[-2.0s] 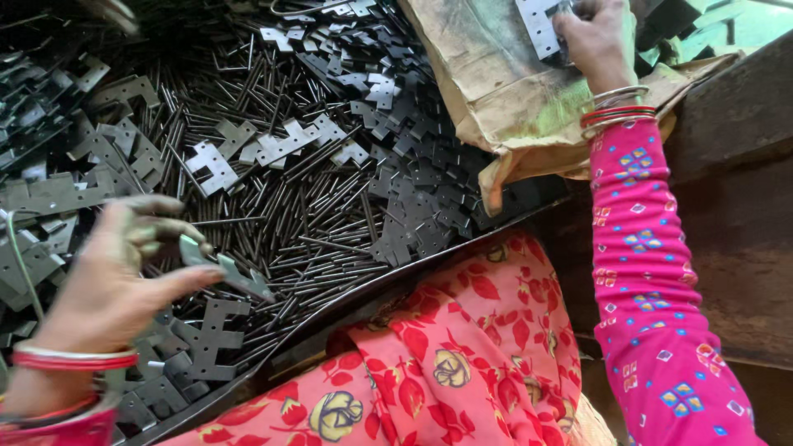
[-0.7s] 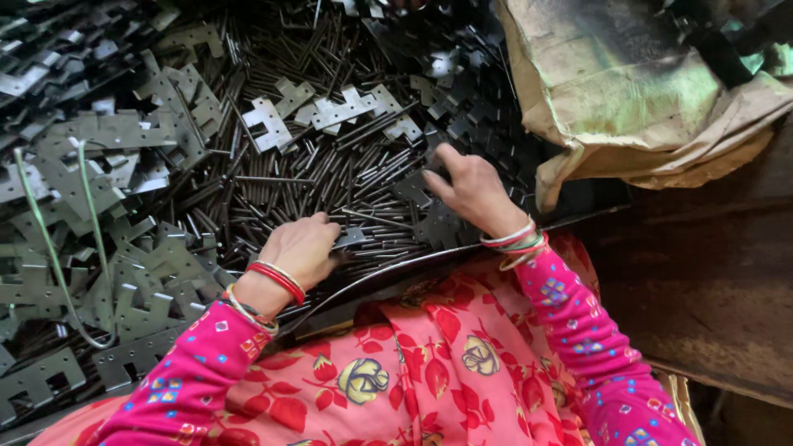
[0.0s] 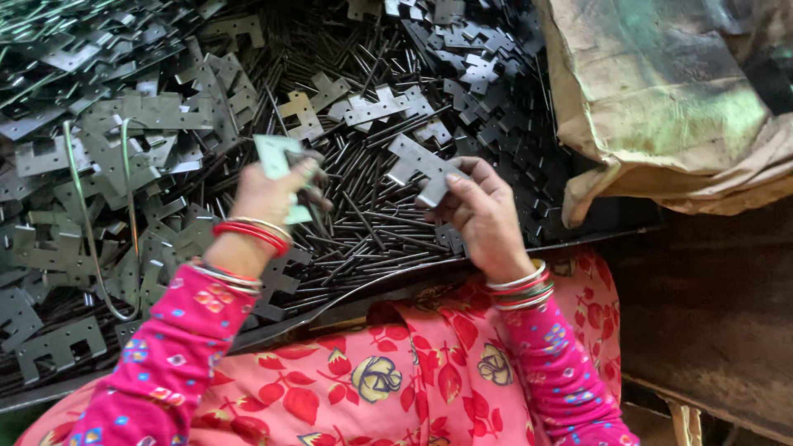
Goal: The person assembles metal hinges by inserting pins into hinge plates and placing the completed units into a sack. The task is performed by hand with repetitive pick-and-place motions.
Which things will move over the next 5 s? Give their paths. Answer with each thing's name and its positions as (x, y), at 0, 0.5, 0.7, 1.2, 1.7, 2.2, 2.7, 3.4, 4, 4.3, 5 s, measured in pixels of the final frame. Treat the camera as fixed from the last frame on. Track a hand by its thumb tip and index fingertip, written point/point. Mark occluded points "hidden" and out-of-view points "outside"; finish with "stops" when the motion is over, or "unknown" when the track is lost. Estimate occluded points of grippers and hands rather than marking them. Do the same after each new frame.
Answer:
notched steel hinge plate: (283, 177) (311, 183) (349, 197) (582, 60) (687, 47) (687, 47) (687, 47) hidden hidden hidden hidden
tabbed steel hinge plate: (421, 168) (324, 223) (348, 218) (583, 66) (687, 47) (687, 47) (687, 47) hidden hidden hidden hidden
notched steel hinge plate: hidden hidden hidden hidden (356, 227) (325, 189) (389, 225) (367, 199) (373, 217) (367, 210) (379, 199)
tabbed steel hinge plate: hidden hidden hidden hidden hidden hidden hidden (452, 190) (388, 219) (396, 197) (428, 213)
left hand: (306, 150)/(315, 153) (306, 164)/(338, 166) (340, 168)/(365, 167) (292, 241)/(286, 230) (327, 177)/(333, 173) (288, 178)/(298, 169) (362, 227)/(378, 209) (373, 188)/(381, 186) (369, 189)/(392, 192) (374, 199)/(386, 192) (377, 194)/(390, 187)
right hand: (456, 175)/(449, 165) (351, 234)/(354, 203) (366, 217)/(358, 200) (607, 67)/(623, 61) (635, 89)/(646, 72) (471, 232)/(464, 193) (484, 231)/(468, 198) (471, 195)/(482, 185) (401, 215)/(406, 186) (426, 196)/(425, 176) (433, 190)/(434, 168)

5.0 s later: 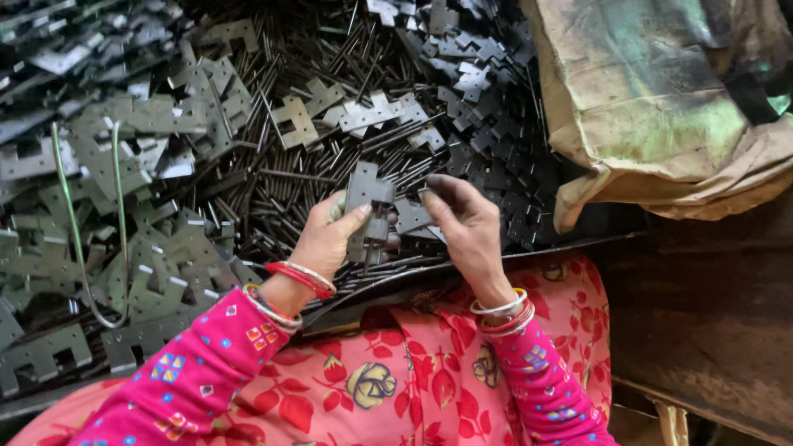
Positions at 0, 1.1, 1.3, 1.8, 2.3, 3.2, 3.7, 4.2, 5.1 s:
notched steel hinge plate: (368, 208) (428, 181) (560, 105) (652, 53) hidden hidden hidden hidden hidden
tabbed steel hinge plate: (415, 217) (415, 217) (415, 217) (415, 217) (415, 219) (362, 210) (379, 205) (412, 197) (672, 51)
notched steel hinge plate: hidden (111, 118) (255, 114) (278, 93) (309, 123) (362, 191) (375, 202) (415, 194) (663, 56)
tabbed steel hinge plate: hidden hidden (464, 244) (464, 244) (464, 244) (464, 244) hidden hidden (436, 228)
left hand: (366, 204)/(379, 196) (203, 127)/(198, 131) (237, 100)/(225, 107) (265, 82)/(273, 81) (315, 142)/(313, 141) (338, 165)/(375, 173) (327, 156)/(324, 162) (189, 108)/(182, 108) (384, 211)/(404, 170)
right hand: (421, 199)/(422, 178) (454, 200)/(446, 181) (587, 124)/(584, 106) (643, 83)/(704, 44) (418, 232)/(431, 218) (363, 226)/(375, 196) (392, 216)/(386, 202) (424, 207)/(425, 192) (425, 228)/(440, 207)

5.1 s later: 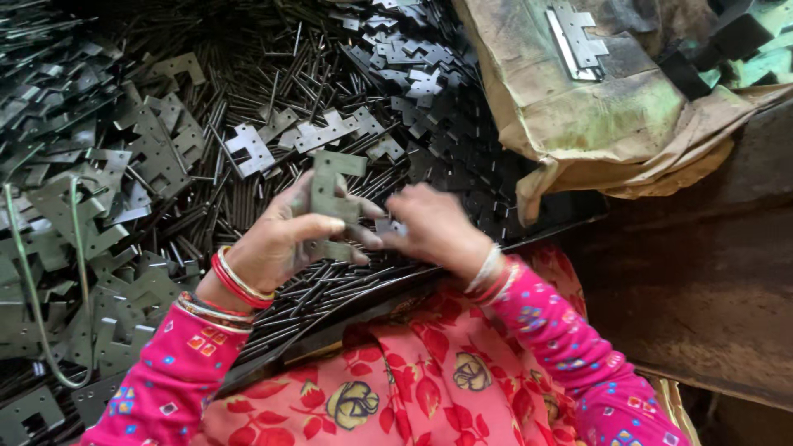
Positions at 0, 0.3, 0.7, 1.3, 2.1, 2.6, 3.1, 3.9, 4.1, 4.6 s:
notched steel hinge plate: (335, 204) (268, 155) (337, 234) (242, 169) (332, 200) (346, 199) (575, 29) (566, 25) stops
tabbed steel hinge plate: (390, 229) (384, 202) (395, 209) (380, 182) (332, 209) (346, 202) (575, 29) (568, 25) stops
notched steel hinge plate: hidden hidden hidden hidden hidden hidden (251, 196) (156, 90) (290, 171) (278, 155)
tabbed steel hinge plate: hidden hidden hidden hidden hidden hidden (418, 223) (402, 207) (391, 193) (382, 193)
notched steel hinge plate: hidden hidden hidden hidden hidden hidden hidden (214, 168) (165, 169) (165, 169)
left hand: (330, 221)/(346, 178) (292, 184)/(296, 156) (318, 242)/(321, 227) (260, 150)/(274, 153) (297, 177)/(299, 187) (162, 164)/(144, 161) (217, 161)/(207, 159) (189, 116)/(210, 107) (312, 184)/(301, 186) (302, 167)/(285, 167)
right hand: (384, 230)/(396, 207) (389, 211)/(396, 203) (401, 208)/(397, 202) (395, 201)/(396, 187) (338, 216)/(332, 203) (354, 210)/(354, 197) (578, 19)/(595, 12) (399, 214)/(407, 195) (398, 193)/(389, 181) (406, 204)/(407, 190)

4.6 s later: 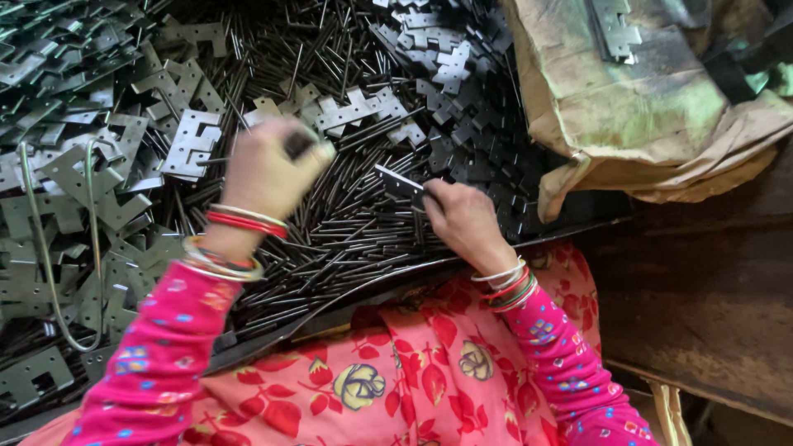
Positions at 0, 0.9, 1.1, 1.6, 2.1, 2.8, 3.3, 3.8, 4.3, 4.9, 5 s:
notched steel hinge plate: (304, 139) (344, 169) (352, 190) (462, 120) (654, 60) (654, 46) stops
tabbed steel hinge plate: (403, 186) (347, 200) (351, 194) (463, 123) (655, 60) (654, 46) stops
notched steel hinge plate: (192, 142) (192, 142) (183, 121) (254, 133) (276, 142) (339, 218) stops
notched steel hinge plate: hidden hidden hidden hidden hidden (278, 91) (348, 156) (184, 47) (162, 96) (250, 145) (252, 146)
tabbed steel hinge plate: hidden hidden hidden hidden hidden hidden (434, 157) (402, 202) (405, 219) (397, 220) (398, 223)
left hand: (326, 153)/(308, 152) (336, 148)/(348, 150) (230, 147)/(202, 148) (229, 141)/(224, 115) (274, 146)/(273, 103) (260, 91)/(256, 81) (328, 196)/(347, 129) (198, 90)/(192, 95) (197, 108)/(190, 103) (257, 166)/(235, 156) (257, 175)/(241, 159)
right hand: (425, 199)/(428, 184) (363, 198)/(353, 186) (369, 203)/(362, 194) (486, 165)/(497, 149) (683, 62)/(723, 48) (424, 168)/(443, 144) (415, 175)/(438, 156) (409, 187)/(426, 169) (399, 198)/(411, 177) (413, 208)/(424, 193) (413, 211)/(420, 196)

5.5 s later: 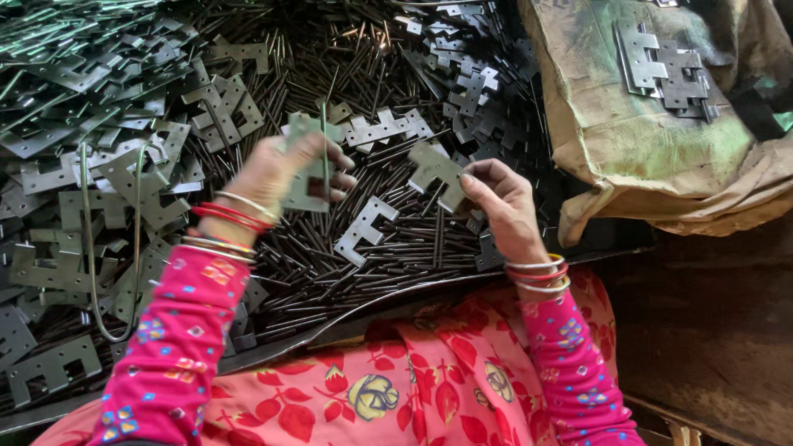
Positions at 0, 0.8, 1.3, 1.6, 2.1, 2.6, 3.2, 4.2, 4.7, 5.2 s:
notched steel hinge plate: (365, 230) (378, 215) (387, 204) (388, 208) (387, 209) (309, 133) (404, 222) (379, 207) (440, 194) (694, 26)
notched steel hinge plate: (310, 161) (378, 208) (495, 177) (723, 87) (727, 45) (756, 58) stops
tabbed steel hinge plate: (439, 175) (379, 222) (494, 181) (723, 87) (727, 45) (756, 58) stops
tabbed steel hinge plate: (433, 151) (433, 151) (433, 151) (433, 151) (433, 151) (428, 155) (453, 177) (376, 218) (431, 199) (691, 26)
left hand: (319, 144)/(334, 154) (372, 170)/(390, 186) (382, 226)/(363, 200) (383, 230)/(363, 201) (387, 223)/(371, 199) (294, 99)/(322, 109) (389, 231)/(387, 221) (388, 177)/(407, 192) (406, 175)/(428, 187) (426, 231)/(423, 222)
right hand: (465, 182)/(459, 180) (397, 227)/(397, 198) (485, 193)/(485, 180) (687, 113)/(684, 106) (729, 53)/(779, 42) (440, 162)/(456, 155) (450, 179)/(460, 170) (423, 191)/(429, 168) (452, 208)/(450, 194) (669, 33)/(700, 23)

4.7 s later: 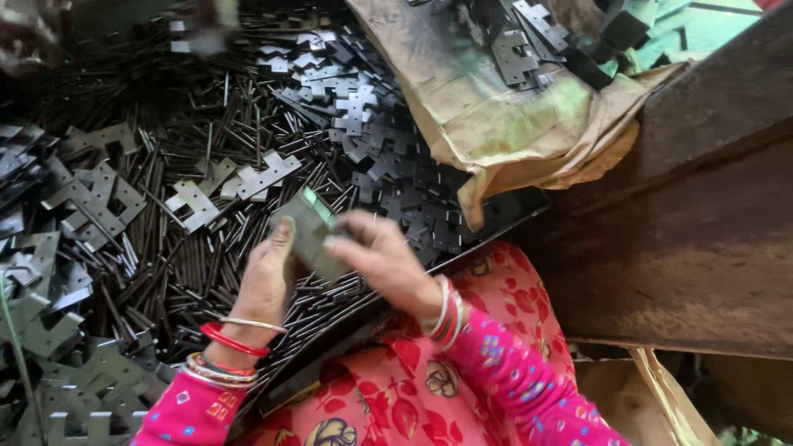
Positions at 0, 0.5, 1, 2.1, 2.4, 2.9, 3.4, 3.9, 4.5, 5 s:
notched steel hinge plate: (310, 232) (487, 4) (438, 51) (438, 51) (438, 51) hidden hidden hidden hidden hidden
tabbed steel hinge plate: (312, 235) (487, 4) (438, 51) (438, 51) (438, 51) hidden hidden hidden hidden hidden
left hand: (281, 222)/(312, 223) (330, 262)/(328, 254) (335, 280)/(332, 259) (46, 394)/outside (48, 379)/outside (64, 303)/(114, 278) outside outside outside outside
right hand: (331, 239)/(327, 225) (474, 15)/(494, 0) (360, 235)/(362, 223) (301, 289)/(314, 275) (298, 293)/(309, 281) (150, 357)/(151, 368) outside outside (48, 311)/outside (160, 322)/(99, 303)

